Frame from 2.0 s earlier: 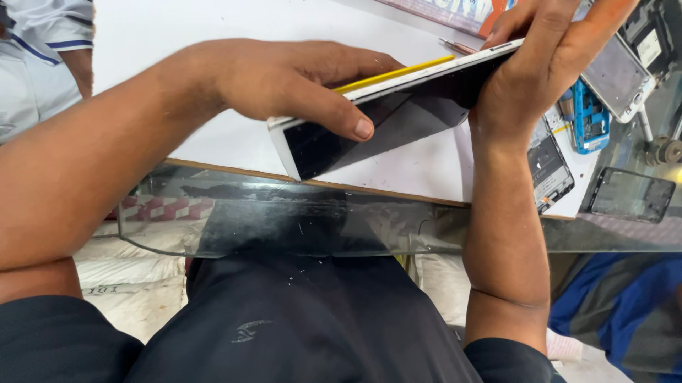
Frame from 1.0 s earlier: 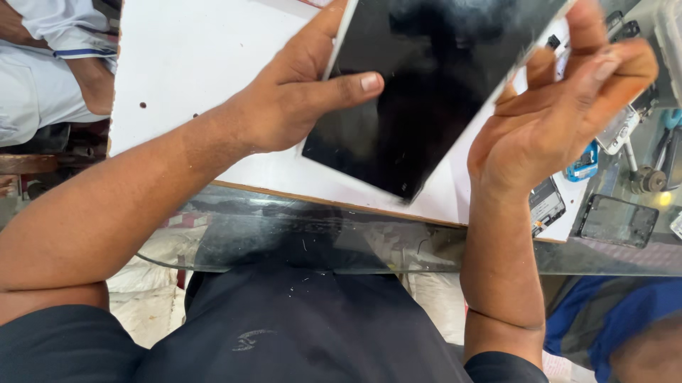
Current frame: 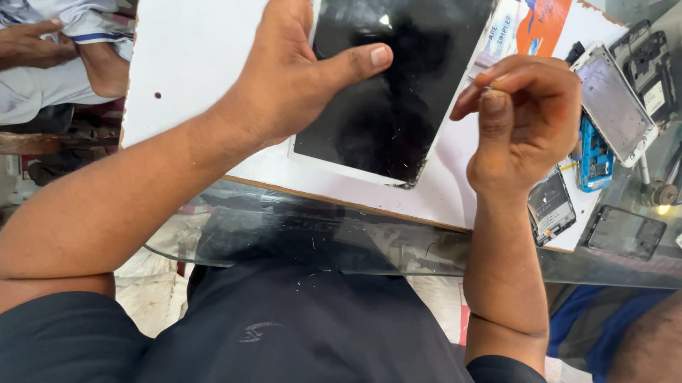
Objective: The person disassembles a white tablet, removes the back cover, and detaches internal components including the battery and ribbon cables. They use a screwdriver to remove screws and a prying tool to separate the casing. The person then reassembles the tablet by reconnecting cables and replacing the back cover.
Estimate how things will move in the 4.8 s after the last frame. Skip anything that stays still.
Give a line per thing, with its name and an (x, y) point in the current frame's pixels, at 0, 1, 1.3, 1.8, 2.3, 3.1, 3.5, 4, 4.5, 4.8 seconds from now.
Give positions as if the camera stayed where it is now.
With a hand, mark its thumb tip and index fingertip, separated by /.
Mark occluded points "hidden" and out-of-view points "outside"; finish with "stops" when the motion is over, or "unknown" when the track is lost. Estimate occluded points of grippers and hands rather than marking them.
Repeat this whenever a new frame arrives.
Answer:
white tablet with black screen: (392, 66) (423, 102) (414, 106) (444, 96) (430, 104) (405, 104) (401, 109) (406, 99) stops
small thin metal prying blade: (482, 86) (453, 103) (425, 102) (473, 88) (443, 110) hidden hidden hidden hidden hidden
left hand: (389, 63)/outside (373, 128)/(420, 24) (378, 145)/(421, 35) (395, 164)/(444, 52) (391, 158)/(429, 58) (372, 69)/(402, 48) (386, 77)/(401, 55) (386, 76)/(396, 43) (384, 76)/(387, 68) (384, 74)/(375, 90)
right hand: (496, 94)/(510, 88) (456, 100)/(476, 101) (435, 101)/(452, 99) (472, 101)/(489, 91) (440, 107)/(457, 103) (389, 112)/(390, 109) (372, 119)/(374, 115) (349, 145)/(347, 141) (344, 183)/(339, 179) (354, 142)/(346, 137)

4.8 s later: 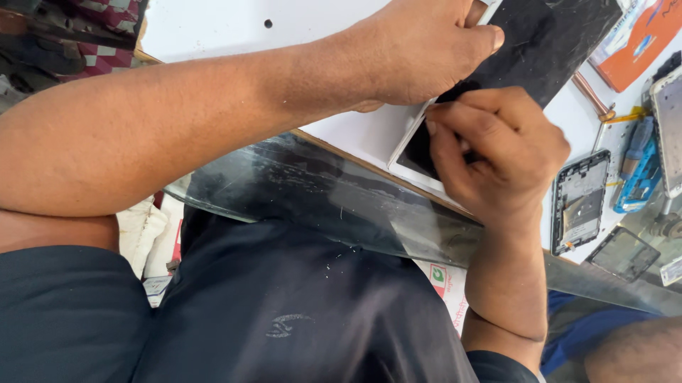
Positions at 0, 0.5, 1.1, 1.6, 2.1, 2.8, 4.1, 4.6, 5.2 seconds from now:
white tablet with black screen: (506, 80) (497, 79) (493, 73) (506, 70) (501, 69) (497, 57) (507, 45) (497, 50) (499, 37)
left hand: (493, 39)/(468, 56) (487, 37)/(475, 43) (485, 35)/(475, 52) (480, 37)/(475, 42) (478, 31)/(477, 30) (487, 20)/(486, 28) (488, 12)/(482, 34) (486, 11)/(473, 42) (480, 6)/(472, 9)
right hand: (438, 115)/(440, 109) (407, 137)/(408, 137) (445, 88)/(441, 82) (398, 150)/(392, 149) (392, 163)/(389, 162) (424, 137)/(420, 134) (447, 86)/(436, 79) (419, 153)/(408, 150) (526, 77)/(529, 85)

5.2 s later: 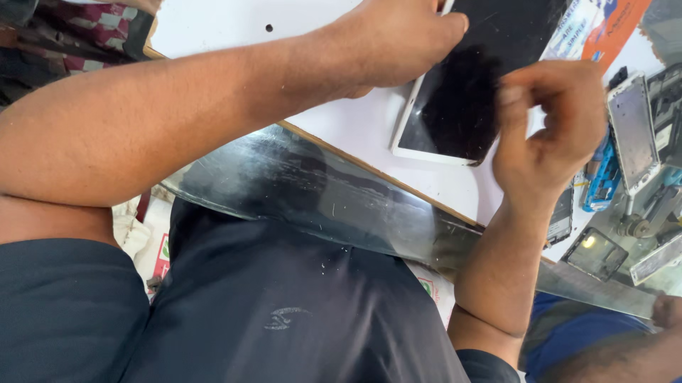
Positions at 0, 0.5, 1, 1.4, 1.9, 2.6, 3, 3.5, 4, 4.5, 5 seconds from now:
white tablet with black screen: (480, 53) (442, 81) (436, 111) (426, 123) (418, 123) (471, 119) (482, 124) (491, 130) stops
small thin metal prying blade: hidden hidden (521, 92) hidden hidden (535, 86) (556, 86) (547, 87) (554, 87) (535, 88) (503, 87)
left hand: (462, 26)/(455, 29) (413, 117)/(414, 24) (426, 74)/(418, 4) (418, 98)/(422, 52) (420, 94)/(434, 52) (464, 100)/(470, 80) (452, 105)/(462, 105) (466, 115)/(473, 117) (463, 117)/(480, 114) (460, 115)/(476, 113) (465, 113)/(522, 57)
right hand: (504, 85)/(507, 93) (556, 76)/(557, 76) (536, 77)/(548, 81) (556, 74)/(558, 73) (557, 71)/(555, 70) (546, 89)/(560, 90) (557, 86)/(567, 91) (548, 87)/(560, 88) (550, 87)/(560, 85) (535, 90)/(543, 92) (518, 92)/(528, 90)

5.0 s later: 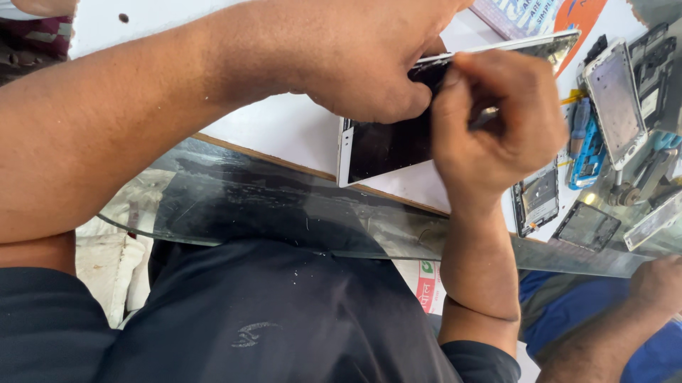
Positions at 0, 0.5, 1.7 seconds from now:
small thin metal prying blade: (450, 61) (476, 61) (432, 68)
left hand: (414, 94)/(467, 25) (408, 106)/(474, 18) (409, 107)/(504, 3)
right hand: (467, 65)/(475, 62) (476, 66)/(484, 56) (454, 76)/(461, 74)

